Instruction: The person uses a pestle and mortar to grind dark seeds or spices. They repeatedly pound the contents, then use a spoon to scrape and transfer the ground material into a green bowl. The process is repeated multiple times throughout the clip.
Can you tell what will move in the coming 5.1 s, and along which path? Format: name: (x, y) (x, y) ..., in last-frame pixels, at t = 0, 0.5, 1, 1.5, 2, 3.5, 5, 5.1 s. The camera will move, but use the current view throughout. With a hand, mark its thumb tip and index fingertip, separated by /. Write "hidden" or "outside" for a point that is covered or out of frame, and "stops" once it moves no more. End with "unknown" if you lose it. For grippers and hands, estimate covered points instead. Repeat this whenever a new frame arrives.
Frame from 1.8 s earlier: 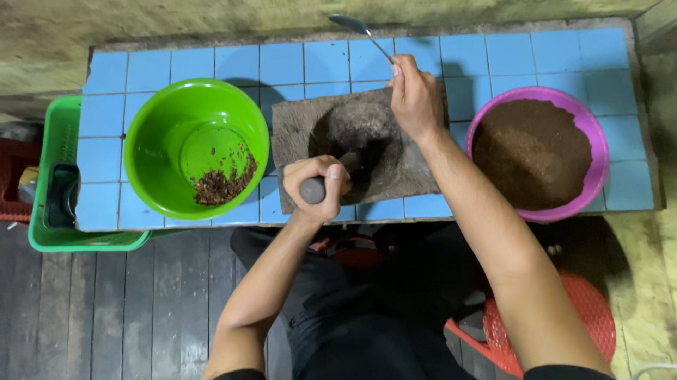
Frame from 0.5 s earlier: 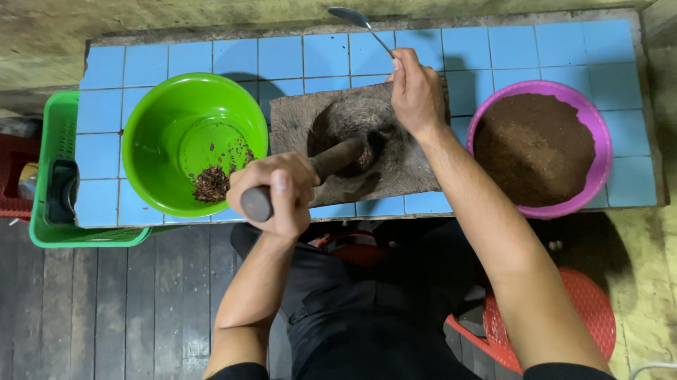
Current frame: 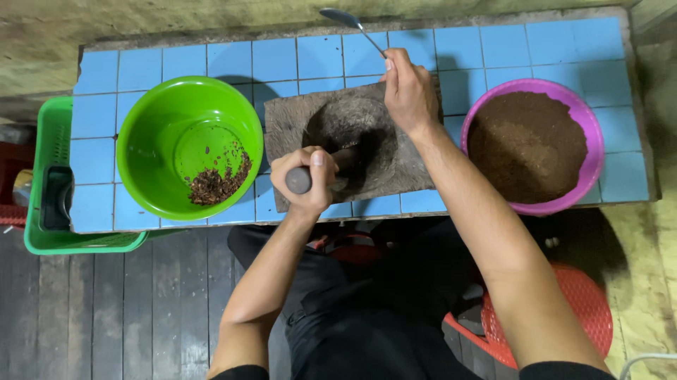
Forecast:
dark wooden pestle: (328, 166) (327, 161) (318, 171) (328, 165) (307, 171) (316, 168) (303, 172) (321, 167)
left hand: (319, 151)/(315, 179) (337, 142)/(333, 171) (312, 150)/(307, 179) (331, 149)/(328, 178) (288, 168)/(287, 194) (303, 153)/(311, 162) (266, 189)/(279, 205) (292, 171)/(287, 192)

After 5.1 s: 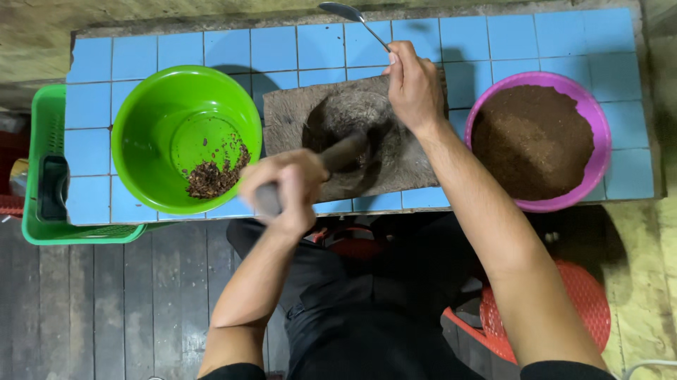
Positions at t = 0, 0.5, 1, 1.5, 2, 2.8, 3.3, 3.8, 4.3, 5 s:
dark wooden pestle: (320, 165) (313, 167) (320, 168) (319, 170) (326, 160) (338, 161) (323, 171) (342, 163) (324, 179) (326, 173)
left hand: (291, 169)/(286, 190) (290, 151)/(299, 179) (319, 154)/(322, 177) (302, 151)/(301, 182) (320, 138)/(317, 169) (347, 175)/(335, 193) (312, 162)/(312, 185) (345, 153)/(334, 181) (314, 175)/(310, 200) (310, 175)/(313, 196)

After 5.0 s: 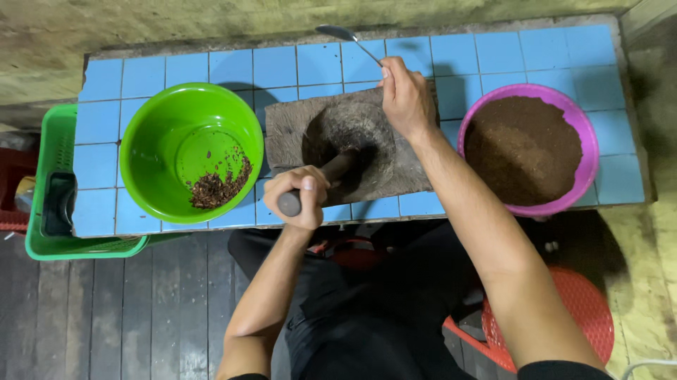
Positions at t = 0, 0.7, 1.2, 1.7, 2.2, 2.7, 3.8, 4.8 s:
dark wooden pestle: (325, 176) (325, 173) (300, 174) (325, 174) (301, 169) (322, 172) (317, 179) (320, 181)
left hand: (310, 177)/(313, 198) (308, 165)/(308, 189) (279, 185)/(282, 203) (316, 177)/(316, 199) (282, 164)/(284, 193) (312, 153)/(309, 182) (306, 162)/(303, 193) (317, 173)/(309, 198)

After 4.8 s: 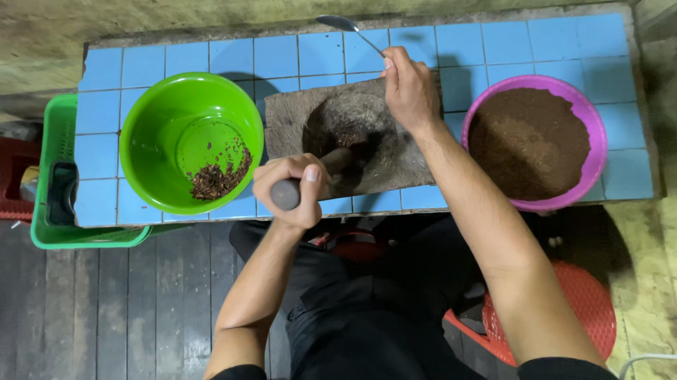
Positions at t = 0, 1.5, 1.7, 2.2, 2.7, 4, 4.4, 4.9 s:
dark wooden pestle: (319, 172) (336, 165) (320, 169) (326, 163) (276, 169) (278, 164) (276, 165) (267, 160)
metal spoon: (365, 39) (366, 41) (365, 40) (367, 39) hidden (397, 152) (392, 151) (375, 131)
left hand: (315, 164)/(308, 190) (344, 176)/(335, 193) (314, 165)/(311, 188) (322, 153)/(315, 178) (187, 160)/(210, 185) (179, 168)/(202, 185) (178, 168)/(199, 184) (170, 181)/(196, 179)
right hand: (388, 60)/(383, 58) (388, 61)/(384, 57) (388, 60)/(383, 57) (389, 59)/(383, 58) (403, 104)/(392, 96) (409, 173)/(398, 155) (414, 164)/(410, 162) (394, 139)/(389, 139)

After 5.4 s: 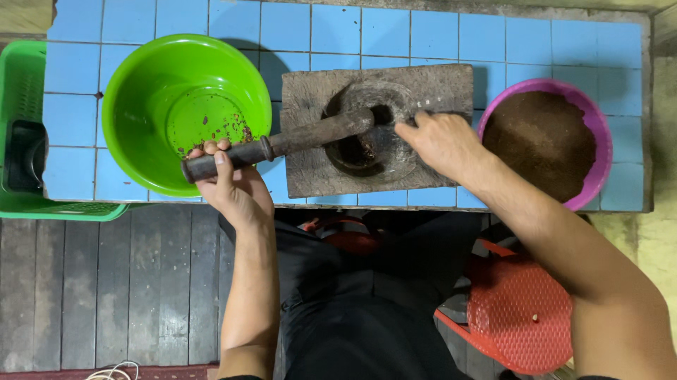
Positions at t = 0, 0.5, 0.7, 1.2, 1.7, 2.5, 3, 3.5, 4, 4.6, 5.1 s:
metal spoon: (394, 125) (396, 132) (391, 121) (404, 143) (396, 122) (391, 116) (396, 122) (395, 131) (397, 123) (395, 148) (391, 136)
right hand: (417, 134)/(408, 133) (420, 137)/(410, 138) (416, 129)/(405, 128) (414, 148)/(417, 152) (415, 134)/(409, 134) (414, 124)/(403, 121) (419, 128)/(411, 130) (415, 130)/(410, 132) (417, 128)/(410, 128) (402, 150)/(400, 153) (408, 146)/(403, 142)

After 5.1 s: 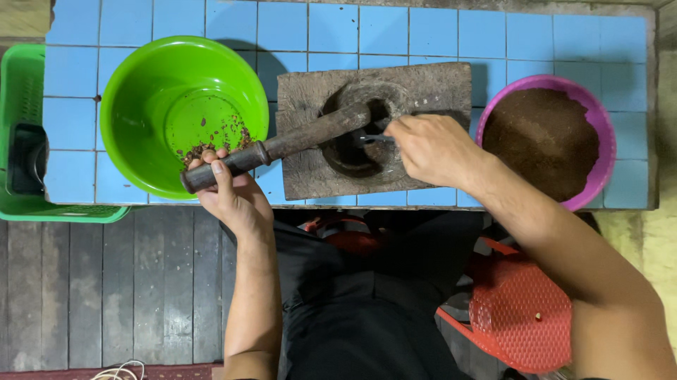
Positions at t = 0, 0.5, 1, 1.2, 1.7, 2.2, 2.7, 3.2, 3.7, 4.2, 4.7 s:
dark wooden pestle: (278, 148) (280, 149) (278, 150) (278, 150) (279, 149) (279, 149) (281, 150) (282, 151) (338, 154) (405, 168) (372, 166)
metal spoon: (386, 137) (389, 138) (397, 135) (394, 134) (399, 124) (395, 126) (425, 124) (428, 15) (415, 15) stops
left hand: (216, 166)/(197, 165) (218, 166)/(198, 166) (217, 166)/(197, 165) (217, 167)/(197, 165) (217, 167)/(196, 165) (218, 166)/(198, 165) (219, 167)/(198, 167) (219, 162)/(201, 167) (284, 129)/(294, 162) (439, 203)/(412, 207) (375, 155)/(354, 179)
right hand: (403, 147)/(398, 143) (406, 148)/(403, 144) (419, 148)/(411, 141) (418, 145)/(408, 137) (420, 140)/(412, 134) (418, 141)/(411, 137) (447, 130)/(439, 129) (440, 33)/(435, 28) (431, 40)/(431, 36) (431, 42)/(429, 40) (431, 37)/(432, 44)

